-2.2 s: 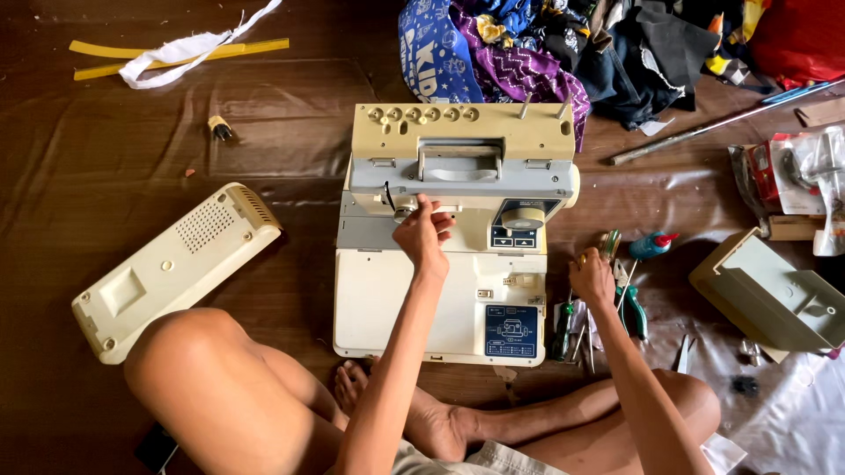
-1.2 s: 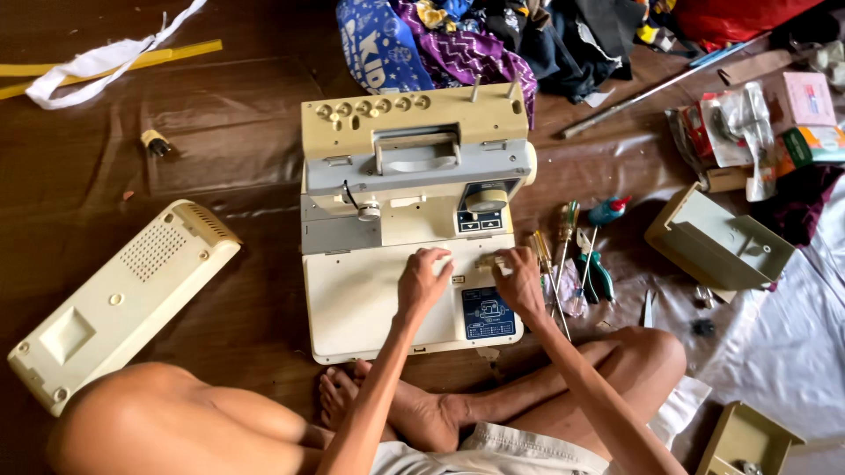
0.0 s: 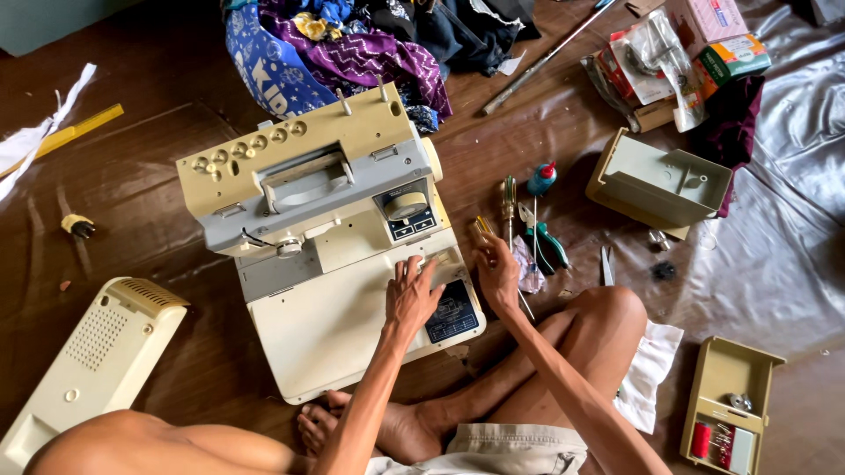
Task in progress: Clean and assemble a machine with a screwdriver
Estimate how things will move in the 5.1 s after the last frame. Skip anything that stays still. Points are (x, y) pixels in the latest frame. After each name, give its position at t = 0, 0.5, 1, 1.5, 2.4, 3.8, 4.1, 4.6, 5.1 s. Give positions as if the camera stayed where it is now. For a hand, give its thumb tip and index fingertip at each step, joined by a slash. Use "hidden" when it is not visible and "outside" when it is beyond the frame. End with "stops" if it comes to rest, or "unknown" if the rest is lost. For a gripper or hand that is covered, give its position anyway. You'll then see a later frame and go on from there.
cream and grey sewing machine: (337, 240) (337, 240) (337, 240) (337, 240) (340, 248) (300, 226) (295, 225) (298, 231) (303, 233)
left hand: (442, 287)/(433, 269) (391, 273)/(388, 244) (186, 351)/(211, 308) (221, 326)/(209, 310) (237, 351)/(229, 344) (160, 322)/(172, 312) (173, 309)/(182, 308) (170, 333)/(187, 322) (168, 335)/(190, 322)
right hand: (472, 253)/(479, 234) (385, 278)/(380, 251) (279, 323)/(268, 304) (260, 332)/(257, 320) (441, 277)/(448, 255) (454, 205)/(436, 233) (446, 138)/(451, 160) (388, 134)/(382, 111) (440, 188)/(416, 191)

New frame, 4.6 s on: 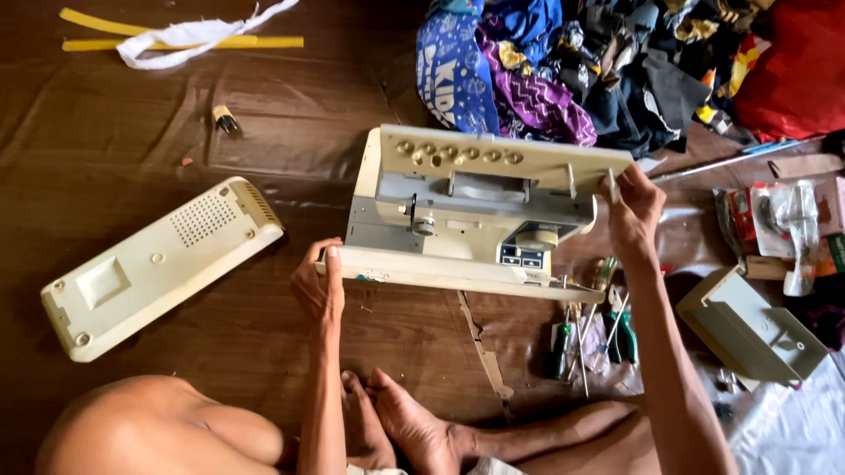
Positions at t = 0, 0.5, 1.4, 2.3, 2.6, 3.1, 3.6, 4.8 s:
cream and grey sewing machine: (475, 218) (478, 221) (475, 212) (471, 204) (475, 195) (477, 185) (474, 184) (474, 207)
left hand: (332, 249)/(340, 246) (331, 250)/(343, 248) (348, 200)/(341, 213) (476, 247)/(459, 212) (477, 246)/(458, 210) (480, 244)/(460, 207) (435, 229)/(408, 194) (413, 220)/(374, 217)
right hand: (601, 177)/(605, 156) (610, 240)/(591, 233) (621, 234)/(598, 208) (610, 235)/(582, 212) (619, 205)/(585, 208) (534, 143)/(537, 159) (608, 144)/(596, 141) (591, 242)/(588, 270)

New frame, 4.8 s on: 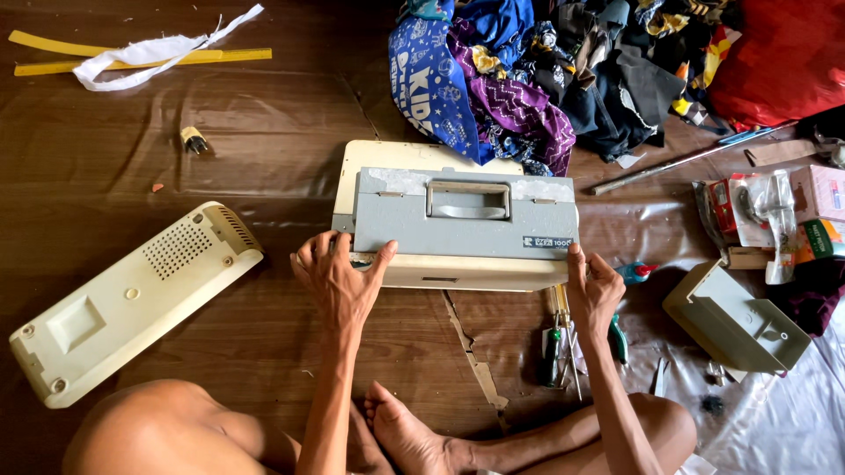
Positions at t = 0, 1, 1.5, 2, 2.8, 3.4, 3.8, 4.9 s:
left hand: (393, 244)/(354, 241) (391, 243)/(351, 229) (410, 271)/(363, 223) (409, 271)/(350, 223) (406, 277)/(387, 234) (410, 271)/(404, 237) (409, 265)/(401, 234) (440, 208)/(406, 174)
right hand: (576, 249)/(574, 277) (499, 290)/(493, 289) (428, 280)/(429, 282) (445, 281)/(440, 287) (452, 286)/(449, 289) (471, 271)/(483, 240) (468, 268)/(480, 240) (475, 202)/(499, 179)

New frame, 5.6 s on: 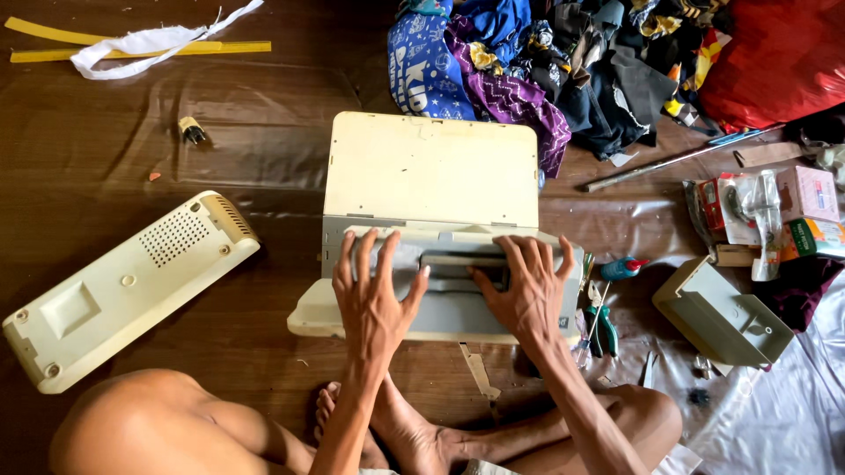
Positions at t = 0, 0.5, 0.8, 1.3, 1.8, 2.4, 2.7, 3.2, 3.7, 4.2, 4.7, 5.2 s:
cream and grey sewing machine: (442, 251) (442, 276) (445, 287) (445, 292) (441, 296) (447, 296) (448, 283) (445, 270) (450, 266) (448, 268) (445, 256) (440, 225)
left hand: (424, 271)/(398, 235) (388, 286)/(339, 255) (407, 202)/(372, 158) (409, 174)/(380, 128) (395, 153)/(374, 133) (391, 213)/(392, 206) (416, 226)/(417, 191) (384, 132)/(370, 97) (424, 202)/(412, 188) (428, 215)/(394, 218) (421, 209)/(401, 194) (418, 164)/(401, 166)
right hand: (471, 274)/(497, 240) (471, 336)/(487, 312) (464, 377)/(478, 352) (466, 397)/(474, 370) (462, 380)/(472, 354) (474, 318)/(483, 287) (473, 296)/(484, 267) (472, 281)/(486, 255) (476, 260)/(492, 233) (471, 253)/(494, 205) (470, 241)/(491, 200) (469, 199)/(488, 169)

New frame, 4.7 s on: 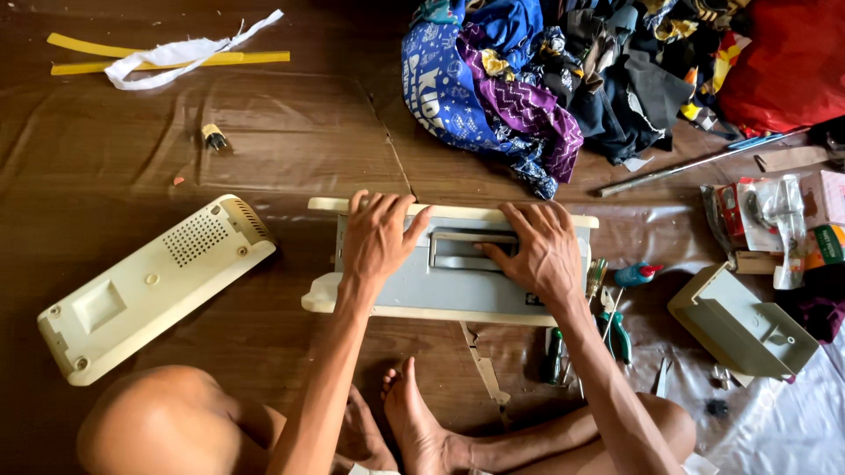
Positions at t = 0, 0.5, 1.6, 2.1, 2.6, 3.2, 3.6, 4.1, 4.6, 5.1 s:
cream and grey sewing machine: (456, 261) (451, 231) (447, 242) (442, 230) (454, 210) (449, 146) (452, 150) (453, 145) (451, 125) (450, 134)
left hand: (432, 216)/(413, 200) (430, 171)/(414, 173) (375, 236)/(374, 173) (346, 282)/(322, 218) (350, 244)/(340, 214) (359, 122)/(344, 98) (369, 98)/(364, 86) (376, 88)/(369, 95) (363, 116)/(359, 138) (363, 120)/(362, 137)
right hand: (480, 247)/(501, 207) (479, 206)/(499, 176) (523, 268)/(536, 192) (541, 286)/(575, 219) (567, 250)/(579, 235) (557, 111)/(559, 125) (545, 105)/(554, 115) (541, 102)/(547, 109) (538, 135)/(553, 155) (543, 180)/(549, 195)

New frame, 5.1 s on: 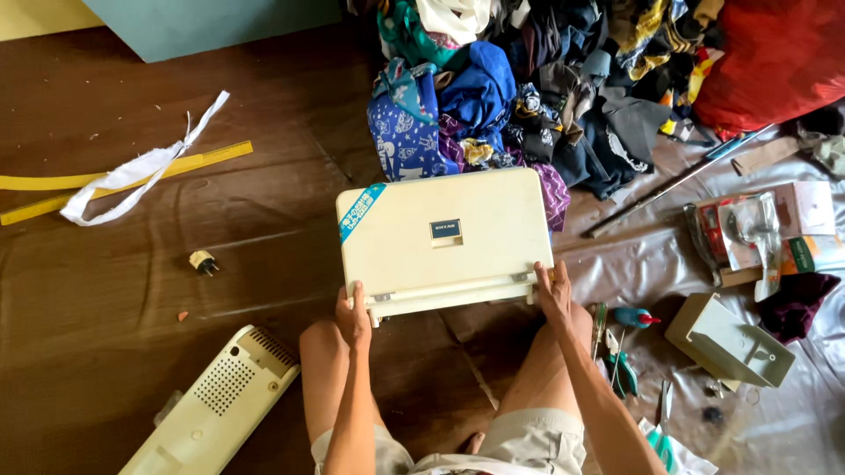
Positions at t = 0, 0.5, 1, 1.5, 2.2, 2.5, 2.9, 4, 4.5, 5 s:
cream and grey sewing machine: (445, 244) (445, 257) (441, 267) (439, 232) (435, 216) (435, 215) (439, 220) (430, 306) (437, 313) (439, 299)
left hand: (365, 279)/(364, 280) (356, 294)/(365, 312) (342, 295)/(354, 322) (327, 215)/(334, 241) (311, 183)/(318, 209) (312, 215)/(329, 220) (314, 231)/(338, 243) (298, 312)/(303, 335) (314, 312)/(327, 317) (312, 304)/(329, 307)
right hand: (539, 263)/(546, 272) (542, 275)/(550, 286) (543, 273)/(554, 292) (536, 198)/(555, 216) (543, 159)/(545, 175) (540, 162)/(539, 178) (545, 173)/(552, 183) (536, 247)/(551, 273) (534, 253)/(535, 282) (529, 238)/(531, 260)

